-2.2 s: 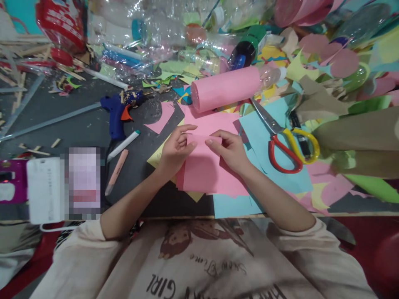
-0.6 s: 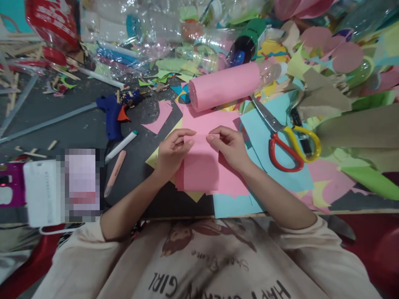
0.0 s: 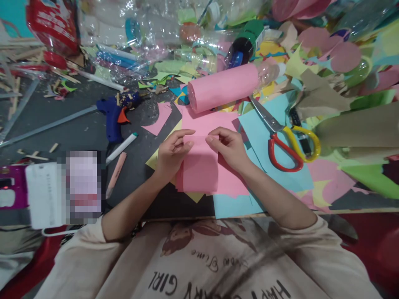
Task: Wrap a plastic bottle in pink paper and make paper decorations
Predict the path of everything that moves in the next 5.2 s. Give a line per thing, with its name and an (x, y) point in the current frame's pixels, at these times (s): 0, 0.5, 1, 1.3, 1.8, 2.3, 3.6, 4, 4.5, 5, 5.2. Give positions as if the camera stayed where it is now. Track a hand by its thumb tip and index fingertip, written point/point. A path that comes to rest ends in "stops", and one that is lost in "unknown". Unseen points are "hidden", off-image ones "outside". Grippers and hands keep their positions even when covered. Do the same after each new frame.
folded pink paper piece: (200, 163) (200, 163) (204, 163) (204, 154) (202, 157) (201, 157) (201, 158) (201, 157) (200, 145) (195, 142) (195, 142)
black pen: (299, 131) (299, 131) (299, 131) (299, 131) (299, 131) (299, 131) (299, 131) (299, 131) (299, 131) (299, 131) (295, 117)
left hand: (196, 142)/(194, 136) (195, 142)/(194, 139) (197, 143)/(196, 132) (206, 173)/(209, 153) (212, 194)/(209, 174) (209, 203)/(208, 183) (208, 209)/(206, 187) (205, 202)/(207, 185) (211, 167)/(218, 151) (214, 175)/(223, 156) (207, 175)/(219, 160)
right hand: (203, 137)/(207, 144) (203, 137)/(206, 144) (209, 137)/(209, 142) (213, 131)/(213, 139) (212, 129)/(213, 136) (211, 128)/(212, 135) (212, 128)/(212, 135) (212, 128)/(212, 135) (209, 120)/(208, 126) (287, 120)/(286, 123) (286, 129)/(294, 125)

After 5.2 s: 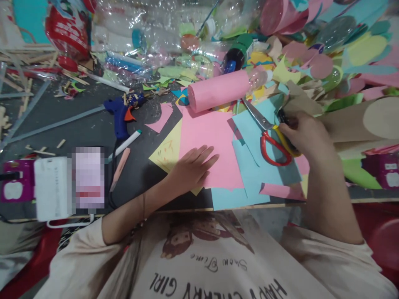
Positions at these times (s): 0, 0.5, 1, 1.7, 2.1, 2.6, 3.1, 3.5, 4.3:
black pen: (282, 117) (283, 116) (327, 130) (224, 143) (219, 145) (217, 147) (217, 148) (217, 149) (220, 147)
left hand: (205, 171)/(216, 157) (191, 170)/(200, 164) (205, 187)/(210, 176) (200, 169)/(207, 162) (200, 172)/(206, 161) (200, 173)/(205, 160) (199, 173)/(205, 160) (197, 172)/(205, 159) (196, 170)/(205, 160)
right hand: (277, 129)/(283, 125) (275, 125)/(281, 121) (351, 99)/(334, 132) (199, 137)/(197, 137) (196, 143)/(195, 146) (194, 145)/(193, 151) (194, 144)/(192, 150) (194, 145)/(192, 152) (197, 140)/(195, 146)

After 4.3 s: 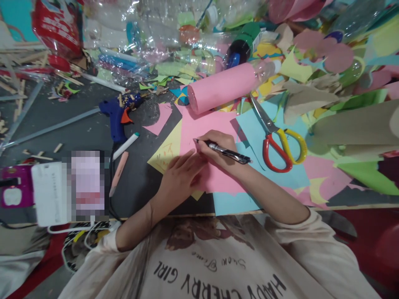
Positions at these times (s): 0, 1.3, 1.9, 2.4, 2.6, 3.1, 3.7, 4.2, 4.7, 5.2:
black pen: (223, 151) (240, 137) (238, 138) (244, 133) (242, 134) (247, 133) (249, 132) (250, 129) (251, 126) (250, 122)
right hand: (198, 142)/(196, 148) (214, 130)/(213, 135) (210, 134)/(212, 140) (213, 126)/(222, 138) (212, 129)/(217, 139) (216, 129)/(223, 139) (218, 128)/(224, 138) (219, 127)/(225, 137) (220, 129)/(227, 138) (220, 132)/(227, 140)

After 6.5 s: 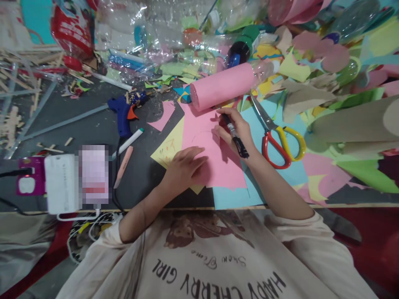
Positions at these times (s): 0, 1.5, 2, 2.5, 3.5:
folded pink paper piece: (201, 144) hidden hidden (190, 147) (190, 150)
black pen: (234, 135) (256, 149) (226, 148) stops
scissors with red and yellow handles: (272, 129) (272, 129) (272, 129) (269, 131) (231, 175)
right hand: (216, 128)/(214, 115) (250, 133)/(240, 127) (254, 144)/(245, 130) (270, 150)/(273, 128) (239, 190)/(221, 190)

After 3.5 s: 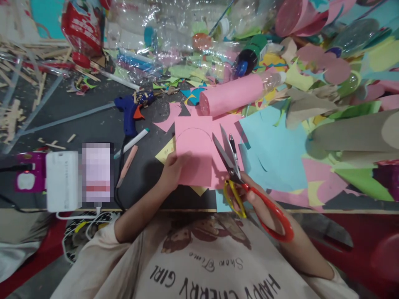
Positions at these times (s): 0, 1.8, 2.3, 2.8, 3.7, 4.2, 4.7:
folded pink paper piece: (195, 151) (194, 153) (195, 157) (195, 158) (196, 138) (193, 139) (190, 137)
scissors with red and yellow handles: (237, 179) (231, 172) (235, 175) (236, 175) (236, 164) (235, 165) (234, 167)
left hand: (193, 152)/(184, 163) (192, 152)/(191, 161) (198, 156)/(190, 166) (193, 149)/(186, 160) (197, 152)/(198, 162) (190, 151)/(187, 163) (187, 146)/(189, 162)
right hand: (245, 194)/(225, 193) (235, 184)/(219, 179) (246, 184)/(227, 189) (248, 185)/(226, 185) (245, 174)/(223, 182) unknown

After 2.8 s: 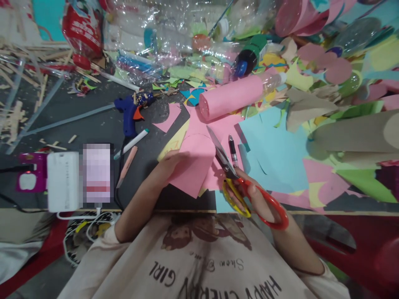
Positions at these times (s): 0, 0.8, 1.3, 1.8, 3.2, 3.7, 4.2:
folded pink paper piece: (195, 159) (195, 139) (193, 139) (190, 137) (188, 141) (188, 133) (189, 142)
scissors with red and yellow handles: (234, 176) (232, 167) (232, 168) (232, 168) (222, 171) (219, 172) (216, 171)
left hand: (192, 149)/(186, 160) (196, 152)/(197, 162) (190, 151)/(186, 163) (186, 146)/(189, 162) (177, 156)/(184, 157) (175, 138)/(174, 142) (187, 152)/(189, 162)
right hand: (247, 186)/(226, 186) (245, 174)/(222, 183) unknown

